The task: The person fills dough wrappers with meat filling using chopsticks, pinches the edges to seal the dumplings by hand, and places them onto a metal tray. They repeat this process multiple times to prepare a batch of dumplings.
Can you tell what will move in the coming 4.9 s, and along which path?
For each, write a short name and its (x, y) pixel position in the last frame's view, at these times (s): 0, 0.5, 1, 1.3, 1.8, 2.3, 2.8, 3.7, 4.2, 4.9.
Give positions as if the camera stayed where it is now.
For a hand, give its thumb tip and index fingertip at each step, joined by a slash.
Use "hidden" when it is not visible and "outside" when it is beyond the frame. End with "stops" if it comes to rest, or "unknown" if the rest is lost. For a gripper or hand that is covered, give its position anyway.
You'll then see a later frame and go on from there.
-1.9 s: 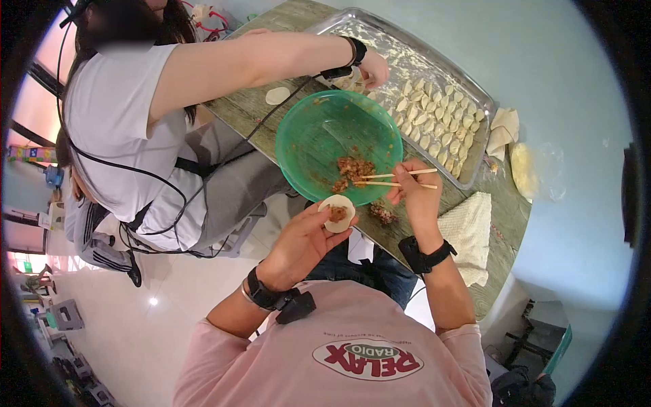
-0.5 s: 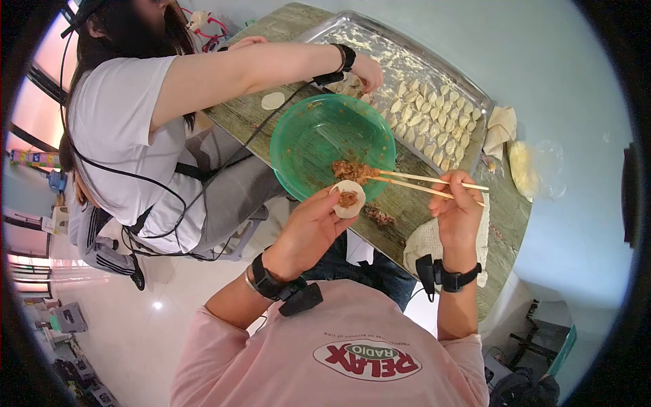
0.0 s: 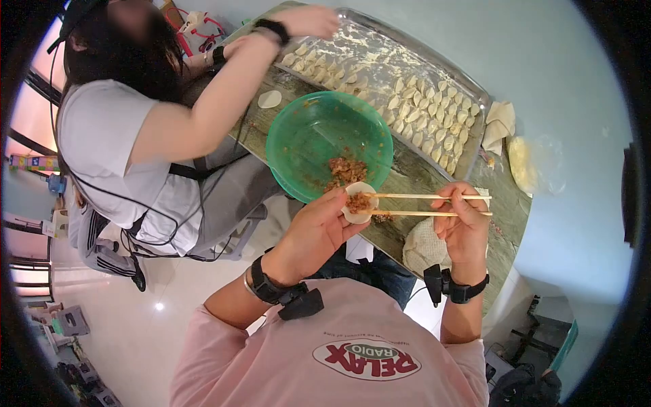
pair of wooden chopsticks: (429, 205) (430, 208) (437, 216) (447, 212) (443, 220) (437, 215) (435, 212) (431, 190) (397, 168) (400, 166)
dumpling wrapper with meat filling: (358, 202) (370, 211) (373, 215) (368, 216) (371, 215) (370, 213) (367, 211) (360, 207) (348, 207) (399, 217)
left hand: (340, 189)/(364, 188) (352, 196)/(378, 193) (356, 201)/(379, 197) (351, 201)/(377, 199) (351, 201)/(377, 198) (351, 202)/(377, 196) (349, 199)/(374, 194) (342, 196)/(365, 189) (330, 198)/(351, 188) (393, 217)/(410, 206)
right hand: (458, 189)/(446, 195) (467, 194)/(454, 200) (469, 200)/(457, 208) (486, 196)/(474, 203) (478, 203)/(465, 208) (473, 202)/(460, 209) (473, 200)/(459, 204) (471, 184)/(459, 187) (396, 159)/(395, 162) (405, 234)/(408, 228)

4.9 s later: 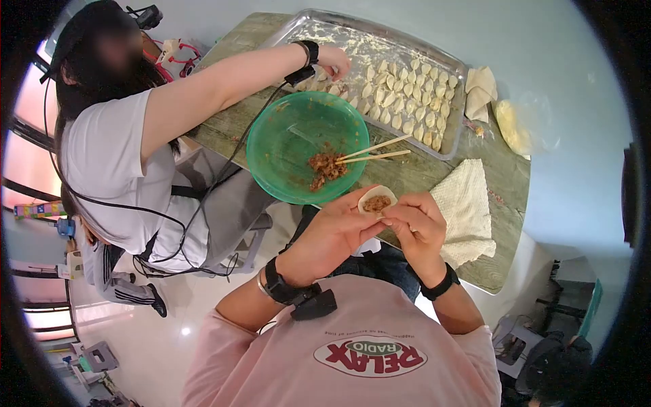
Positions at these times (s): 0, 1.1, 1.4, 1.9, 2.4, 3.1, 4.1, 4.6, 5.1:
dumpling wrapper with meat filling: (377, 201) (389, 216) (390, 216) (393, 215) (395, 216) (395, 218) (393, 224) stops
left hand: (368, 202)/(387, 189) (386, 223)/(390, 204) (386, 220)/(391, 204) (392, 225)/(395, 204) (381, 221)/(381, 205) (379, 222)/(382, 211) (375, 224)/(375, 217) (383, 232)/(382, 219) (377, 224)/(378, 217)
right hand: (389, 217)/(389, 211) (407, 217)/(406, 214) (405, 218)/(404, 213) (406, 217)/(400, 208) (406, 223)/(403, 210) (403, 226)/(402, 212) (404, 229)/(405, 218) (410, 225)/(405, 222) (402, 230)/(400, 220)

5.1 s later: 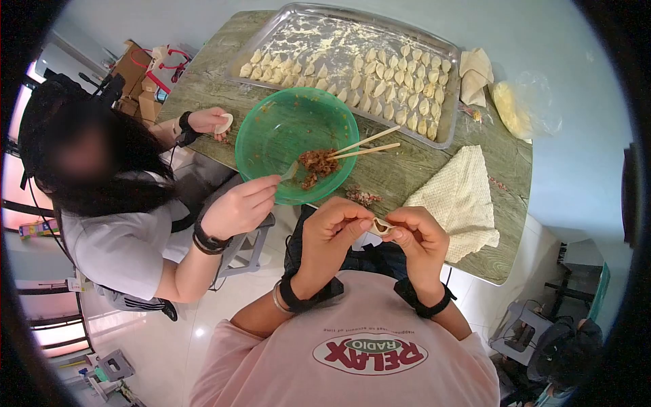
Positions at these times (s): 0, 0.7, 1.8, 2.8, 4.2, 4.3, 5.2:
left hand: (368, 224)/(369, 216) (375, 229)/(373, 219) (374, 230)/(372, 219) (374, 213)/(392, 205) (374, 195)/(396, 204) (375, 201)/(396, 208) (373, 214)/(399, 201)
right hand: (394, 229)/(392, 218) (393, 228)/(391, 223) (389, 229)/(390, 225) (393, 223)/(392, 214) (395, 189)/(367, 197) (390, 199)/(367, 206) (412, 215)/(396, 186)

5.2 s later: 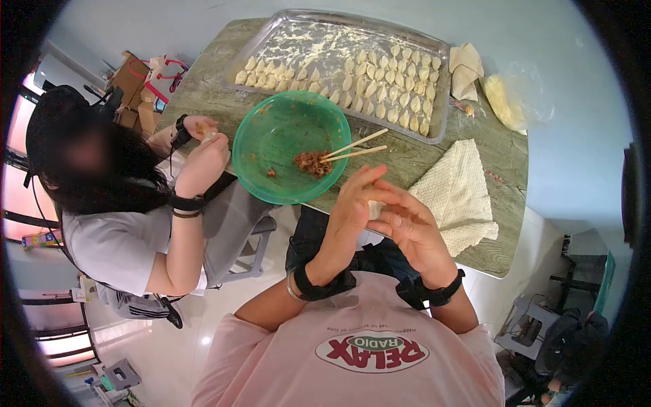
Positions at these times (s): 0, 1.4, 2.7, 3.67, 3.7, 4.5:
dumpling wrapper with meat filling: (374, 211) (402, 200) (337, 77) (337, 84) (337, 82) (353, 64)
left hand: (362, 205)/(390, 194) (365, 209)/(363, 187) (257, 190)/(262, 180) (263, 190)/(268, 182) (263, 190)/(268, 182) (388, 227)/(395, 224)
right hand: (402, 206)/(387, 180) (396, 211)/(397, 188) (331, 77)/(327, 74) (342, 79)/(333, 80) (342, 78)/(332, 79) (417, 245)/(419, 223)

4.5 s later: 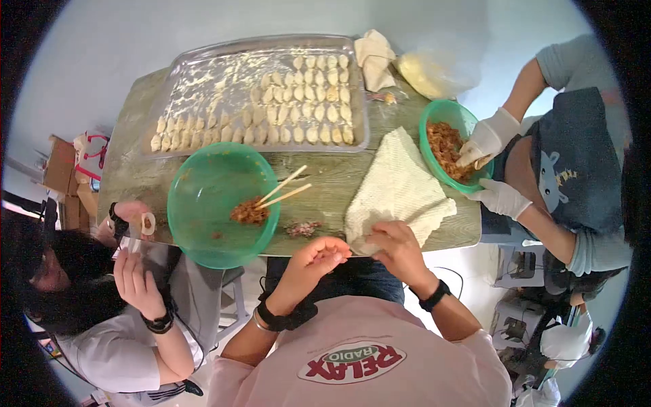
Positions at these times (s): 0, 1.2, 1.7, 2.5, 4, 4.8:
round dough wrapper: hidden hidden hidden hidden (382, 207) (347, 248)
cream textured cloth: (399, 193) (463, 166) (463, 182) (465, 185) (460, 193) (393, 201)
left hand: (341, 256)/(347, 249) (398, 207)/(401, 193) (433, 230)/(442, 217) (421, 196)/(422, 187) (389, 211)/(386, 200) (334, 241)/(340, 226)
right hand: (377, 255)/(371, 236) (509, 170)/(497, 160) (511, 185)/(502, 178) (511, 193)/(503, 185) (501, 187)/(497, 179) (400, 231)/(399, 222)

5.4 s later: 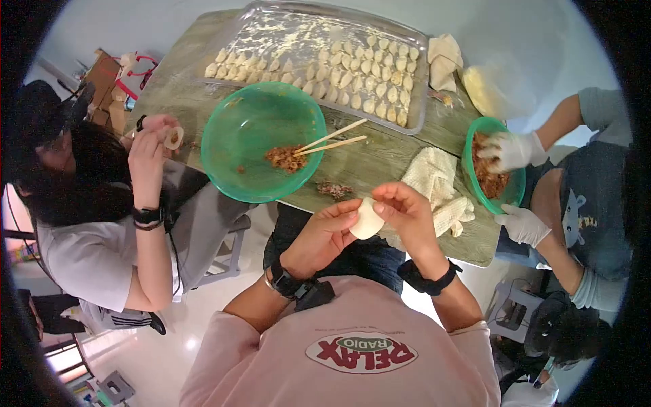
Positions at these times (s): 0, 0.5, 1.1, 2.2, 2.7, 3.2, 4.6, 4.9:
pair of wooden chopsticks: (331, 140) (324, 138) (332, 140) (323, 141) (318, 151) (343, 142) (342, 139) (327, 136)
round dough wrapper: (366, 219) (314, 226) (291, 206) (255, 191) (257, 198) (264, 178) (281, 200) (277, 202)
left hand: (352, 212)/(363, 201) (302, 216)/(313, 201) (272, 198)/(290, 189) (247, 195)/(259, 181) (250, 201)/(260, 184) (250, 177)/(268, 162) (254, 193)/(281, 186) (252, 196)/(276, 187)
right hand: (374, 208)/(374, 191) (314, 140)/(316, 129) (312, 137)/(317, 141) (307, 131)/(307, 135) (300, 142)/(305, 148) (355, 128)/(343, 131) (343, 119)/(334, 127) (319, 123)/(314, 128)

